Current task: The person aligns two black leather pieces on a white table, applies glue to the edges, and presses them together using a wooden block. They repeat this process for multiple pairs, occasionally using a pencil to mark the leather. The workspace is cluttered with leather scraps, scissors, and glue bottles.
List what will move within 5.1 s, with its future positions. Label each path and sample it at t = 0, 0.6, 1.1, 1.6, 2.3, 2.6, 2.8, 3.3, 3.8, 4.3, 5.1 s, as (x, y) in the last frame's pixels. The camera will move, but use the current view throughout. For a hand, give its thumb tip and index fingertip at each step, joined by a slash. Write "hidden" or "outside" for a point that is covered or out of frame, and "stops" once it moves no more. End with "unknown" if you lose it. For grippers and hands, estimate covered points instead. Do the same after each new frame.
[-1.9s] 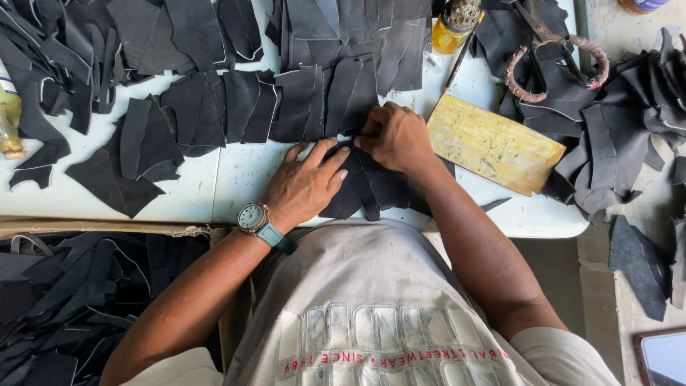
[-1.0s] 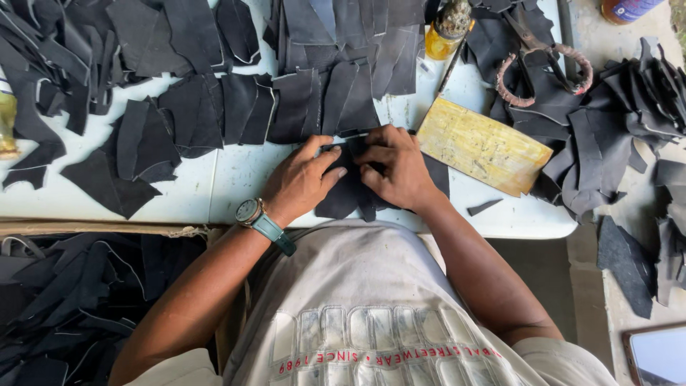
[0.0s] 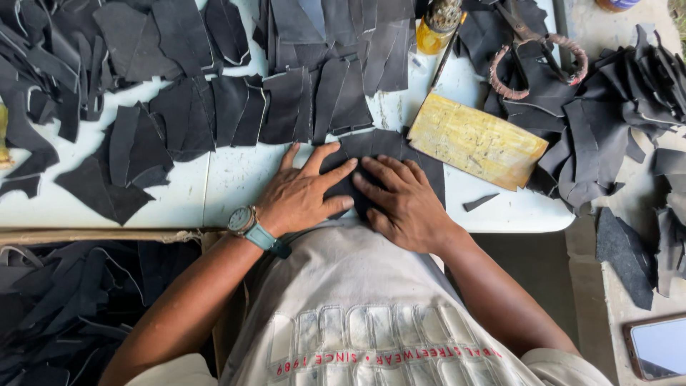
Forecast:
yellow rectangular template board: (476, 142) (476, 142) (476, 142) (476, 142) (476, 142) (476, 142) (476, 142) (472, 136) (469, 135) (449, 133) (363, 174)
black leather patchwork panel: (373, 166) (377, 165) (370, 174) (378, 161) (383, 166) (384, 166) (385, 164) (390, 167) (393, 184) stops
left hand: (347, 205)/(350, 165) (350, 210)/(357, 185) (350, 207)/(345, 158) (348, 210)/(357, 198) (350, 211)/(355, 170) (354, 211)/(360, 177) (357, 225)/(355, 173) (358, 223)/(356, 181) (332, 189)/(334, 164) (326, 130)/(314, 96) (302, 175)/(300, 130)
right hand: (374, 214)/(360, 178) (381, 223)/(366, 203) (377, 187)/(365, 144) (378, 208)/(366, 165) (389, 231)/(368, 213) (390, 232)/(384, 224) (388, 229)/(381, 214) (485, 154)/(499, 134) (505, 142)/(538, 110) (478, 131)/(486, 115) (430, 74)/(460, 42)

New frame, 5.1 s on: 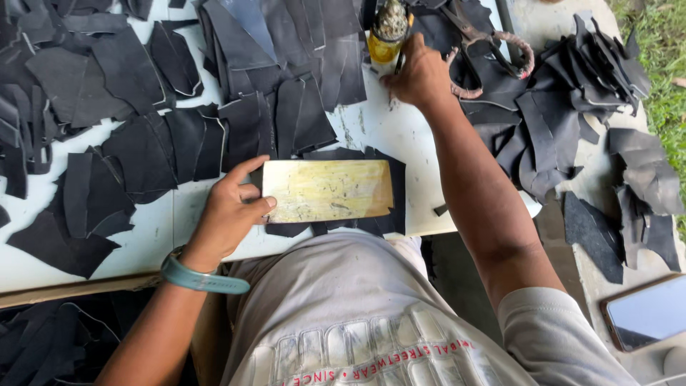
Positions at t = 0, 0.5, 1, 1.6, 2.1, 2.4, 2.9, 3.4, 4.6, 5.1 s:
yellow rectangular template board: (328, 191) (332, 195) (368, 194) (384, 154) (361, 148) (357, 147) (355, 148) (354, 147) (355, 153) (350, 152)
black leather patchwork panel: (334, 223) (334, 223) (381, 233) (450, 201) (420, 183) (408, 185) (405, 184) (401, 183) (337, 206) (365, 200)
black pencil with orange end: (401, 61) (408, 104) (444, 134) (464, 112) (465, 101) (456, 101) (455, 104) (456, 104) (447, 103) (445, 105)
left hand: (270, 199)/(262, 155) (278, 194)/(269, 170) (308, 199)/(300, 177) (314, 160)/(321, 145) (295, 148)/(302, 136) (290, 145)/(299, 136) (288, 146)/(300, 136) (289, 147)/(300, 136) (298, 154)/(302, 146) (292, 154)/(288, 132)
right hand: (385, 82)/(409, 49) (421, 133)/(405, 116) (418, 191)/(426, 157) (459, 147)/(440, 137) (418, 144)/(412, 126) (413, 145)/(406, 125) (411, 144)/(401, 125) (407, 140)/(402, 128) (408, 137)/(406, 127) (402, 143)/(402, 132)

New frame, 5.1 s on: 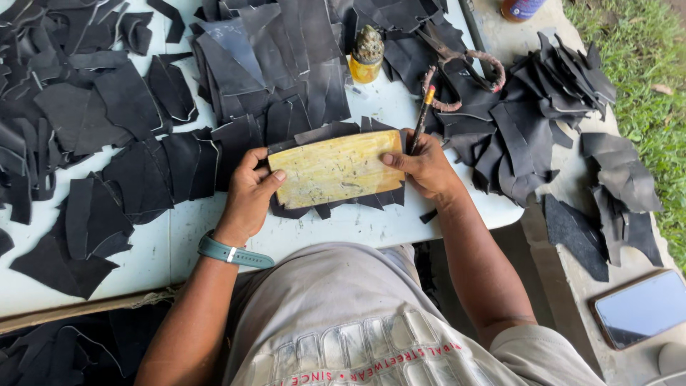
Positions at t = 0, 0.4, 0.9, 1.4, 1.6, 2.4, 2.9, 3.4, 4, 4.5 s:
black leather patchwork panel: (340, 204) (336, 202) (354, 205) (347, 210) (341, 208) (340, 208) stops
left hand: (283, 173)/(279, 153) (283, 172)/(281, 153) (292, 173)/(291, 159) (285, 173)/(289, 162) (284, 172)/(288, 160) (292, 179)/(293, 167) stops

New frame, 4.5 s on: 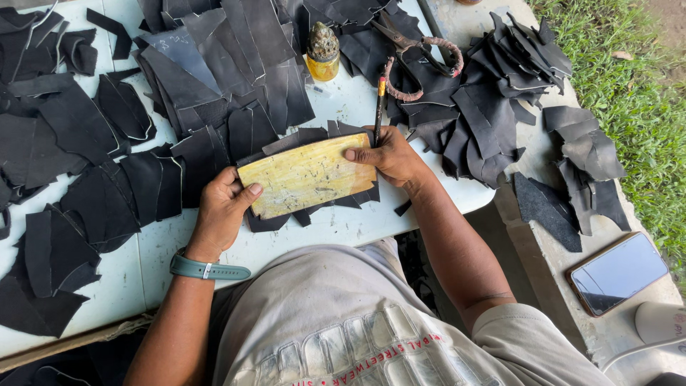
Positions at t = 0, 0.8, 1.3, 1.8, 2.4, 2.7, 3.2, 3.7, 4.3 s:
yellow rectangular template board: (308, 176) (324, 175) (321, 172) (326, 175) (319, 193) (319, 192) (326, 188) (332, 191) (322, 190)
black leather patchwork panel: (314, 208) (341, 206) (341, 201) (344, 208) (321, 227) (312, 221) stops
black pencil with orange end: (378, 112) (396, 113) (396, 113) (403, 113) (366, 126) (362, 133) (364, 130) (341, 99) (278, 140)
left hand: (260, 185)/(262, 172) (273, 186)/(270, 170) (267, 186)/(236, 149) (272, 186)/(250, 157) (272, 199)/(256, 175) (276, 201)/(257, 177) (287, 206)/(304, 193) (348, 208)/(328, 190) (342, 211)/(334, 188)
right hand: (348, 153)/(343, 143) (364, 151)/(359, 142) (363, 151)/(358, 140) (365, 154)/(364, 140) (371, 168)/(376, 139) (371, 168)/(377, 137) (370, 164)/(377, 137) (302, 133)/(308, 134) (285, 139)/(279, 123)

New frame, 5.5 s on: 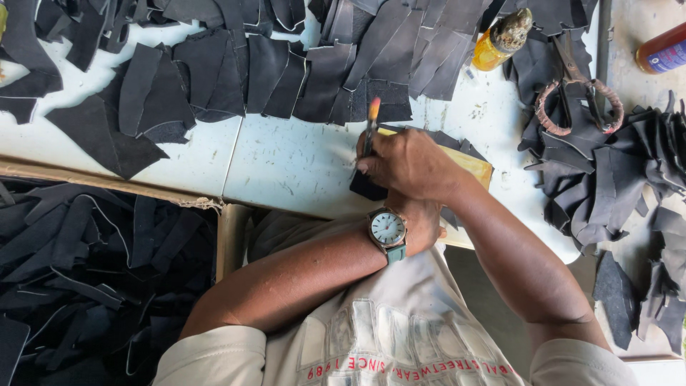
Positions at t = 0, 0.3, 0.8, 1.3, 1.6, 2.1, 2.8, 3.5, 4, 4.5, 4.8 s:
yellow rectangular template board: (442, 167) (428, 178) (425, 179) (424, 176) (438, 174) (420, 176) stops
black pencil with orange end: (369, 131) (376, 114) (380, 102) (370, 116) (372, 115) (380, 102) (421, 81) (457, 108) (384, 86) (404, 86) (407, 87)
left hand: (445, 236)/(432, 188) (439, 236)/(427, 183) (443, 236)/(440, 180) (442, 235)/(434, 184) (442, 237)/(431, 184) (442, 231)/(440, 175) (422, 194)/(424, 179) (417, 193)/(427, 164) stops
right hand: (361, 169)/(369, 154) (362, 158)/(377, 144) (368, 133)/(377, 122) (361, 142)/(371, 135) (358, 155)/(379, 141) (364, 136)/(377, 126) (392, 105)/(396, 104) (430, 132)/(433, 132) (377, 120)/(383, 112) (379, 115)/(381, 113) (382, 116)/(387, 115)

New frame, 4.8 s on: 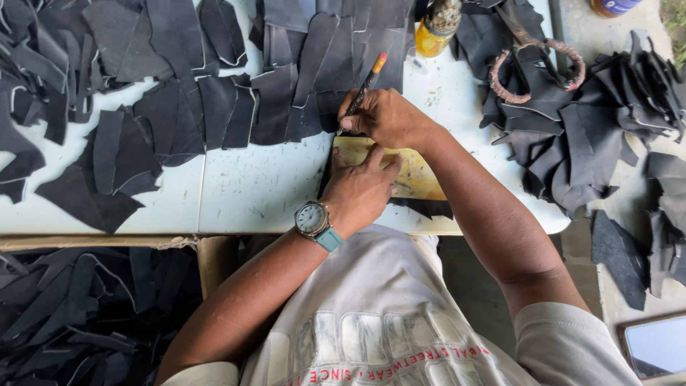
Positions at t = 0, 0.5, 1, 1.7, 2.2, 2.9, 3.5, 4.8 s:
black pencil with orange end: (361, 92) (450, 104) (331, 96) (361, 87) (436, 98) (362, 88) (358, 96) (486, 109)
left hand: (392, 191)/(396, 159) (389, 192)/(393, 159) (392, 191)/(395, 161) (390, 189)/(394, 159) (390, 191)/(395, 160) (391, 187)/(395, 159) (393, 188)/(396, 158) (401, 187)/(431, 162)
right hand: (343, 124)/(349, 122) (429, 132)/(430, 130) (340, 127)/(342, 112) (339, 119)/(344, 119) (409, 128)/(414, 130) (345, 119)/(352, 118) (363, 127)/(375, 115) (462, 138)/(462, 137)

